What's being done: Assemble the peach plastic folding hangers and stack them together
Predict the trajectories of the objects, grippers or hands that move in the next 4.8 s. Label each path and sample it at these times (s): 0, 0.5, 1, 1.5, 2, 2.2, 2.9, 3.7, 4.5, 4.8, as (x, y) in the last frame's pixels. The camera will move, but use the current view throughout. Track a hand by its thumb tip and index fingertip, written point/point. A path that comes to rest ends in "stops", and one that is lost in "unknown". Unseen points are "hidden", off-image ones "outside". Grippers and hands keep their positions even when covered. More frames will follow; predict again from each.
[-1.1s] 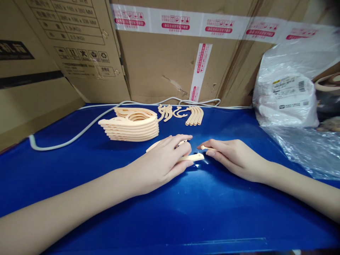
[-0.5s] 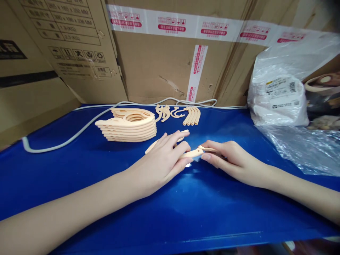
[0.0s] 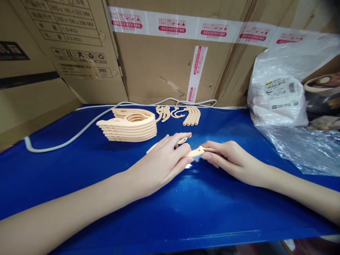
peach folding hanger: (186, 154) (187, 154) (187, 154) (188, 155) (188, 156) (188, 156) (188, 158) (187, 160) (188, 161) (191, 168)
small peach hanger clip: (207, 149) (207, 150) (207, 151) (206, 153) (206, 156) (206, 156) (206, 160) (206, 161) (209, 164) (210, 168)
left hand: (190, 158)/(191, 158) (191, 159)/(189, 161) (190, 159)/(191, 160) (190, 160)/(193, 159) (189, 161)/(191, 161) (189, 162)/(190, 162) (189, 163)/(189, 163) (189, 165)/(187, 167) (190, 165)/(188, 167) (190, 164)/(189, 158)
right hand: (202, 155)/(203, 162) (203, 156)/(198, 159) (202, 156)/(196, 160) (205, 158)/(195, 155) (204, 160)/(199, 155) (204, 160)/(199, 154) (203, 161)/(197, 155) (201, 163)/(197, 156) (200, 163)/(200, 166) (200, 171)/(201, 169)

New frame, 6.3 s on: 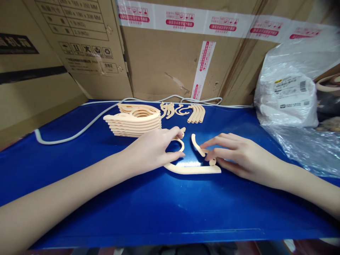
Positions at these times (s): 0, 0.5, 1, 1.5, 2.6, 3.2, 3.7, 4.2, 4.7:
peach folding hanger: (185, 166) (184, 170) (183, 170) (182, 167) (184, 159) (188, 159) (194, 159) (194, 159) (194, 147)
small peach hanger clip: (202, 152) (202, 164) (198, 172) (193, 174) hidden hidden hidden hidden hidden
left hand: (184, 154)/(183, 140) (184, 155)/(184, 143) (184, 150)/(188, 136) (184, 144)/(187, 139) (169, 142)/(188, 147) (176, 147)/(196, 147) (179, 156)/(201, 144) (190, 177)/(195, 144) (193, 164)/(195, 130)
right hand: (216, 157)/(210, 164) (212, 187)/(212, 176) (213, 205)/(206, 185) (213, 196)/(203, 187) (214, 155)/(199, 156) (210, 152)/(197, 148) (208, 153)/(200, 146) (207, 173)/(194, 142) (214, 144)/(219, 156)

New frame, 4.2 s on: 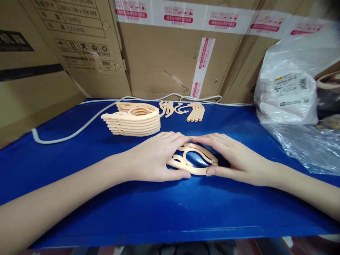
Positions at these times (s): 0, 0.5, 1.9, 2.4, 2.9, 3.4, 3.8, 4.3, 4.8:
peach folding hanger: (192, 158) (193, 146) (135, 102) (135, 105) (136, 106) (132, 105) stops
left hand: (189, 177)/(194, 143) (191, 163)/(194, 129) (132, 106)/(132, 87) (133, 110)/(133, 92) (132, 111)/(135, 94) (119, 91)/(124, 84) (116, 101)/(117, 96) (116, 99)/(118, 94) (108, 87)/(110, 84)
right hand: (206, 172)/(193, 141) (212, 143)/(218, 155) (210, 160)/(196, 138) stops

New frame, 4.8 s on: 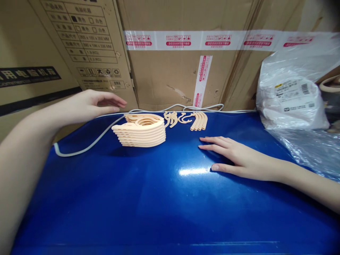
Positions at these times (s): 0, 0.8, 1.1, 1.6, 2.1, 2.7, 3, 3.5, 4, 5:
pair of peach hanger arms: (203, 120) (203, 120) (203, 120) (203, 120) (203, 120) (203, 120) (203, 120) (204, 121) (208, 121) (199, 162)

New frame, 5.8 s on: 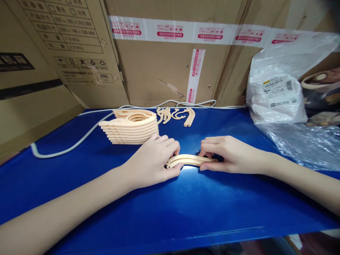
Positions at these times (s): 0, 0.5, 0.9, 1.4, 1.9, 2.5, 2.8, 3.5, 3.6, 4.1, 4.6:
peach hanger hook: (176, 116) (176, 116) (174, 116) (173, 116) (191, 139) (195, 144) stops
right hand: (201, 170)/(207, 163) (190, 129)/(189, 127) (178, 118)/(179, 116) (177, 116)/(177, 116) (197, 147)/(199, 147) (205, 152)/(204, 152) (207, 153)/(204, 153) (208, 153)/(205, 153) (208, 153)/(205, 153) (207, 153)/(205, 153) (180, 116)/(176, 113)

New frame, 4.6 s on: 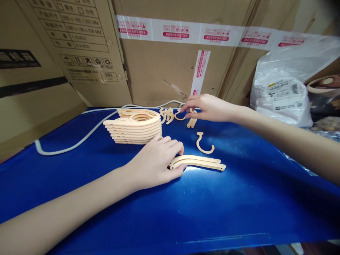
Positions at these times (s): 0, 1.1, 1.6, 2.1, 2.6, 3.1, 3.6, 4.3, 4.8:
pair of small peach hanger clips: (164, 115) (162, 114) (162, 114) (163, 114) (161, 106) (189, 121) (181, 142) (181, 140) (177, 142)
left hand: (185, 165)/(179, 161) (181, 162)/(175, 160) (182, 163)/(176, 160) (182, 162)/(176, 159) (182, 163)/(176, 160) (193, 166)/(180, 156) (179, 152)/(174, 148) (174, 147)/(170, 149) (157, 149)/(163, 151)
right hand: (186, 117)/(182, 114) (163, 112)/(155, 110) (162, 109)/(157, 111) (163, 109)/(159, 109) (164, 101)/(165, 100) (197, 116)/(199, 116) (186, 141)/(185, 141) (188, 135)/(184, 133) (184, 140)/(185, 140)

